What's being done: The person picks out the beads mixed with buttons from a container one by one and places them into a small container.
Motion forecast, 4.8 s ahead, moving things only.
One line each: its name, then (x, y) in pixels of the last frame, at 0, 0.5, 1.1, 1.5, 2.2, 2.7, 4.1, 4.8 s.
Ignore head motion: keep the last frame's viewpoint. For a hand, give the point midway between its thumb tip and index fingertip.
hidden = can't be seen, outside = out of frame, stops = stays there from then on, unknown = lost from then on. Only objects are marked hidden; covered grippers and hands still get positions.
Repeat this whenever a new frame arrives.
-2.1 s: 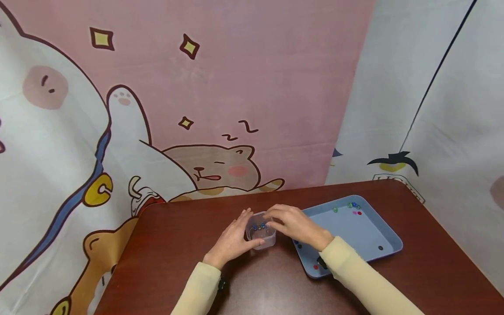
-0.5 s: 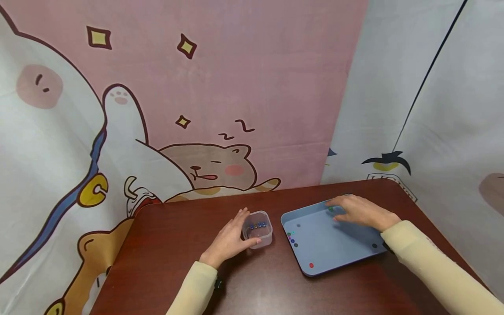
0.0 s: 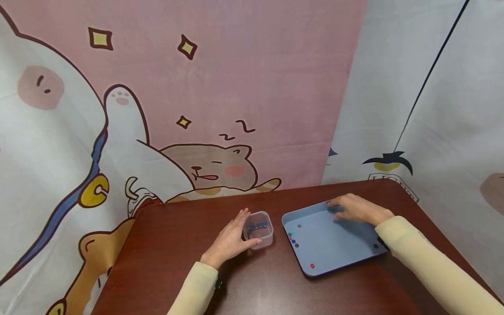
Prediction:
light green glass bead: (332, 209) (333, 210) (332, 210) (329, 205) (313, 203) (300, 203) (267, 214) (265, 219)
right hand: (336, 213) (339, 216) (338, 214) (334, 206) (320, 204) (306, 204) (273, 215) (269, 221)

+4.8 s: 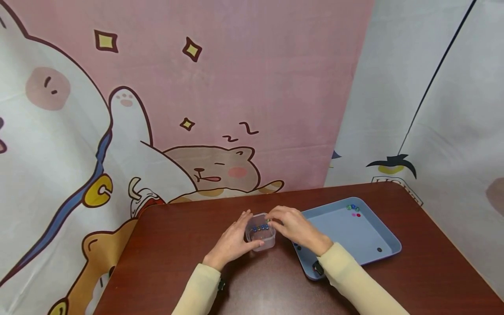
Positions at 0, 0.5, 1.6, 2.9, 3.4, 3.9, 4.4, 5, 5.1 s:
small clear plastic container: (260, 232) (260, 232) (260, 232) (249, 235) stops
blue plastic tray: (343, 236) (343, 236) (343, 236) (331, 243) (324, 246) stops
light green glass bead: (269, 222) (264, 232) stops
right hand: (271, 223) (274, 221) (355, 209) (368, 226) (363, 226) (364, 228) stops

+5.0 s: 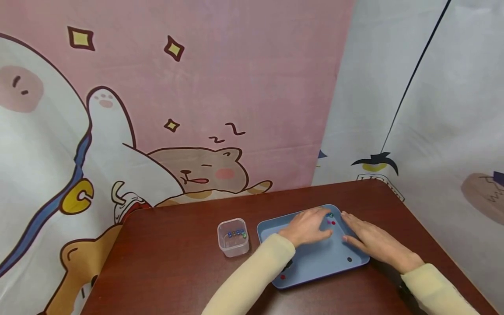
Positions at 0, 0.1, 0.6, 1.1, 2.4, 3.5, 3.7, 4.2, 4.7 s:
light green glass bead: hidden hidden hidden (321, 217) (320, 212) (260, 208) (250, 213) (236, 226) (232, 232)
left hand: (338, 221) (337, 220) (335, 219) (328, 222) (330, 213) (268, 209) (259, 215) (244, 226) (239, 233)

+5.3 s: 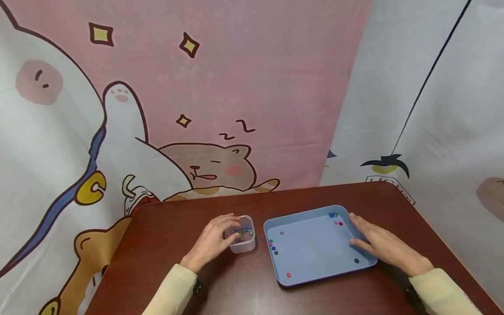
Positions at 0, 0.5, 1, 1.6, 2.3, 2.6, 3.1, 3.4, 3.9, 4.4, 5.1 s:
blue glass bead: (331, 215) (331, 215) (331, 215) (331, 215) (331, 215) hidden hidden hidden hidden (331, 223) (338, 223)
left hand: (246, 231) (290, 224) (333, 220) (349, 220) (347, 219) (346, 218) (344, 222) (342, 224) (341, 225) (342, 226) (345, 224)

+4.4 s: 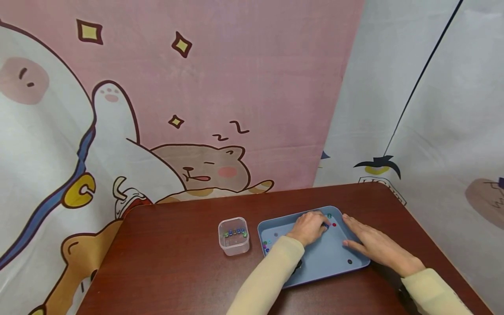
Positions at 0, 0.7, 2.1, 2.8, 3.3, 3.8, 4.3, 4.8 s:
blue glass bead: (324, 224) (332, 224) (292, 203) (261, 205) (243, 216) (235, 227) (233, 230) (230, 233)
left hand: (335, 227) (339, 225) (300, 205) (269, 207) (250, 218) (241, 227) (240, 231) (243, 227)

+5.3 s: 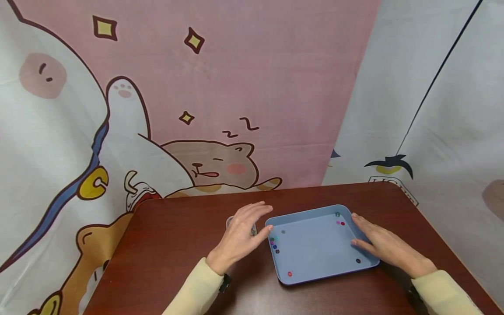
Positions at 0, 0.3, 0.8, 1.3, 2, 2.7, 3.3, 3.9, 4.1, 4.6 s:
dark green glass bead: (337, 214) (337, 214) (337, 214) (337, 214) (337, 214) hidden hidden hidden (326, 224) (325, 224)
left hand: (278, 218) (305, 213) (345, 210) (353, 217) (353, 220) (348, 222) (348, 224) (342, 226) (339, 224) (337, 225)

